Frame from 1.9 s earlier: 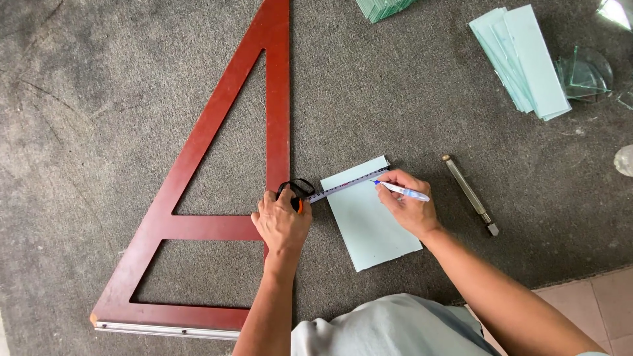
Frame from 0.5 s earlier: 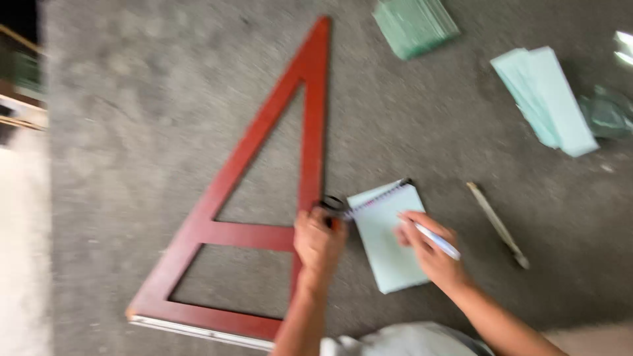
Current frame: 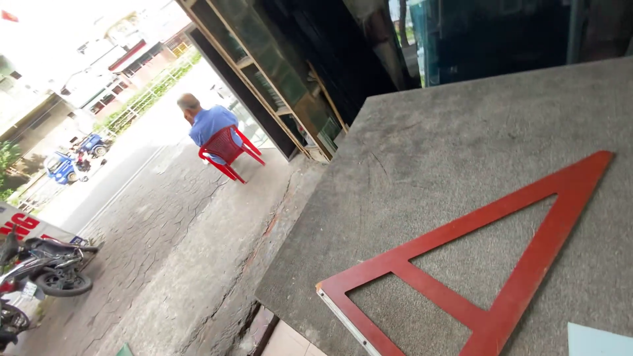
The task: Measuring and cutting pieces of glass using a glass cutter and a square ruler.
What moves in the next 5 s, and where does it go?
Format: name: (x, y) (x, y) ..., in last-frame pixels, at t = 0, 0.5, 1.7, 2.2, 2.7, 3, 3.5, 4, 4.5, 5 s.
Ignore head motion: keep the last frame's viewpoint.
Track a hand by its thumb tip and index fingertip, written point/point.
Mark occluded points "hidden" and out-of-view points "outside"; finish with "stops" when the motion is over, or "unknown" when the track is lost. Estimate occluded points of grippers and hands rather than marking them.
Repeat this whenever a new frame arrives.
red triangular square ruler: (445, 294) (414, 263) (535, 322) (545, 325) (541, 325) (549, 329) (525, 309) (513, 302) (504, 298) (503, 300)
glass cutter with brass end: outside outside outside outside outside outside outside outside outside (626, 347)

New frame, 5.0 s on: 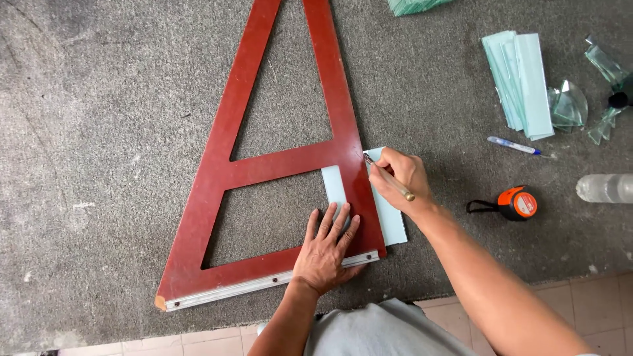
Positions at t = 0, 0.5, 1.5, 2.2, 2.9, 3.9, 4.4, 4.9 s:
red triangular square ruler: (279, 165) (279, 170) (297, 168) (301, 168) (282, 173) (287, 174) (253, 181) (295, 117)
glass cutter with brass end: (389, 178) (403, 286) (371, 254) (379, 251) (386, 176) (411, 272) (461, 170) (461, 170)
pale blue glass sheet: (378, 201) (378, 201) (378, 201) (378, 201) (378, 201) (378, 201) (378, 201) (360, 201)
left hand: (360, 264)/(356, 214) (369, 269)/(363, 219) (336, 282)/(308, 250) (349, 284)/(321, 237) (374, 258)/(361, 202) (380, 259)/(367, 202) (272, 300)/(268, 262) (310, 269)/(294, 257)
right hand: (377, 170)/(384, 176) (408, 279)/(417, 285) (398, 267)/(396, 269) (412, 257)/(403, 268) (377, 163)/(382, 168) (417, 266)/(419, 266) (460, 177)/(471, 164) (392, 189)/(400, 204)

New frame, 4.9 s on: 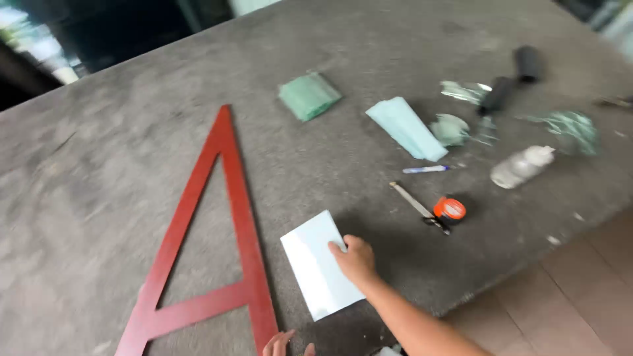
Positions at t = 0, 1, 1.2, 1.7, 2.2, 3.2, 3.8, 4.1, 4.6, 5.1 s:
clear plastic squeeze bottle: (520, 168) (520, 168) (520, 168) (520, 168) (520, 168) (520, 168) (469, 230) (432, 273) (416, 283) (386, 245)
pale blue glass sheet: (322, 264) (447, 327) (446, 338) (439, 313) (397, 284) (338, 255) (390, 250) (332, 255) (336, 249) (358, 256)
left hand: (312, 343)/(294, 336) (465, 290)/(464, 253) (465, 298)/(467, 263) (443, 281)/(435, 292) (381, 246)/(377, 256) (296, 262)/(309, 262) (338, 272)/(349, 263) (297, 280)/(305, 269) (298, 269)/(309, 259) (328, 261)/(344, 262)
right hand: (335, 245)/(349, 255) (502, 352)/(474, 341) outside/(461, 347) (509, 318)/(472, 320) (448, 273)/(430, 300) (520, 203)/(569, 198) (393, 257)/(376, 255) (435, 293)/(438, 269) (412, 300)/(436, 289) (374, 255)/(400, 252)

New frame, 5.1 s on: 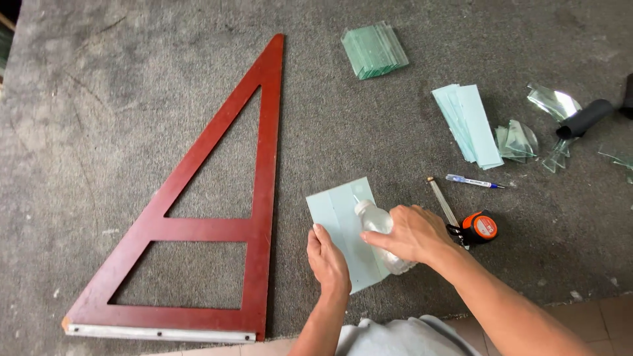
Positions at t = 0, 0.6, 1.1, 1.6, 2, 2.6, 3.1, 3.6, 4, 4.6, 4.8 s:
clear plastic squeeze bottle: (382, 229) (561, 214) (580, 210) stops
pale blue glass sheet: (346, 232) (371, 232) (385, 223) (386, 227) (380, 232) (351, 246) (353, 228) (355, 220) (354, 223) (362, 227) (365, 227)
pale blue glass strip: hidden hidden hidden hidden hidden (422, 203) (479, 125) stops
left hand: (316, 226)/(332, 233) (326, 228)/(325, 232) (340, 218)/(349, 219) (351, 209)/(365, 217) (347, 214)/(345, 217) (325, 232)/(332, 239) (321, 219)/(335, 222) (330, 209)/(339, 219) (329, 204)/(342, 220) (335, 209)/(352, 224) (336, 212)/(348, 223)
right hand: (365, 237)/(392, 242) (537, 214)/(574, 213) (486, 243)/(497, 227) (427, 202)/(406, 231) (416, 203)/(390, 213) (417, 188)/(415, 209) (435, 152)/(447, 137) (374, 201)/(373, 226) (380, 199)/(371, 231) (381, 202)/(375, 235) (384, 215)/(391, 217)

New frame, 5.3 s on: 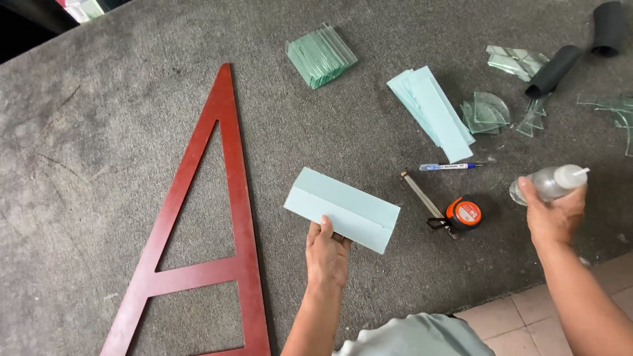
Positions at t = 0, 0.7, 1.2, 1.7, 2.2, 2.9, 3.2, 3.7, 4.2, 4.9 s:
clear plastic squeeze bottle: (546, 185) (413, 247) (393, 246) (363, 200) (593, 185) (603, 178) stops
pale blue glass sheet: (342, 210) (341, 201) (342, 203) (363, 224) (354, 226) (388, 232) (377, 236) (374, 238) (365, 223) (375, 237)
left hand: (323, 217)/(329, 206) (322, 209)/(331, 200) (325, 210)/(335, 204) (347, 221)/(353, 222) (324, 224)/(337, 219) (354, 218)/(373, 217) (343, 219)/(367, 222) (345, 218)/(366, 223) (383, 213)/(368, 210) (358, 228)/(361, 224)
right hand: (524, 182)/(571, 172) (408, 264)/(427, 238) (392, 264)/(417, 249) (358, 215)/(385, 193) (570, 186)/(630, 182) (410, 209)/(399, 230) (399, 206)/(391, 245) (390, 206)/(380, 239) (383, 211)/(375, 241) (378, 220)/(375, 225)

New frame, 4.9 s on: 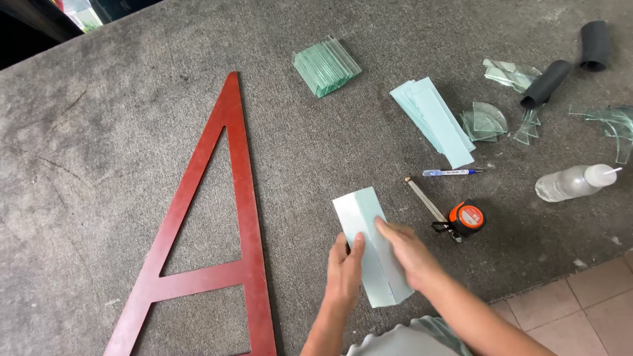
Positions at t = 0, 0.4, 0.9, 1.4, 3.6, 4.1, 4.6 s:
blue and white marker pen: (450, 172) (450, 172) (450, 172) (450, 172) (450, 172) (450, 172) (439, 189)
pale blue glass sheet: (373, 246) (372, 238) (355, 229) (367, 232) (341, 246) stops
left hand: (358, 238)/(360, 234) (365, 234)/(362, 249) (366, 238)/(365, 254) (332, 250)/(324, 244) unknown
right hand: (376, 230)/(373, 235) (377, 238)/(382, 244) (359, 258)/(357, 225) (382, 240)/(373, 223) (468, 280)/(466, 272) (468, 210)/(456, 191) (458, 193)/(457, 189)

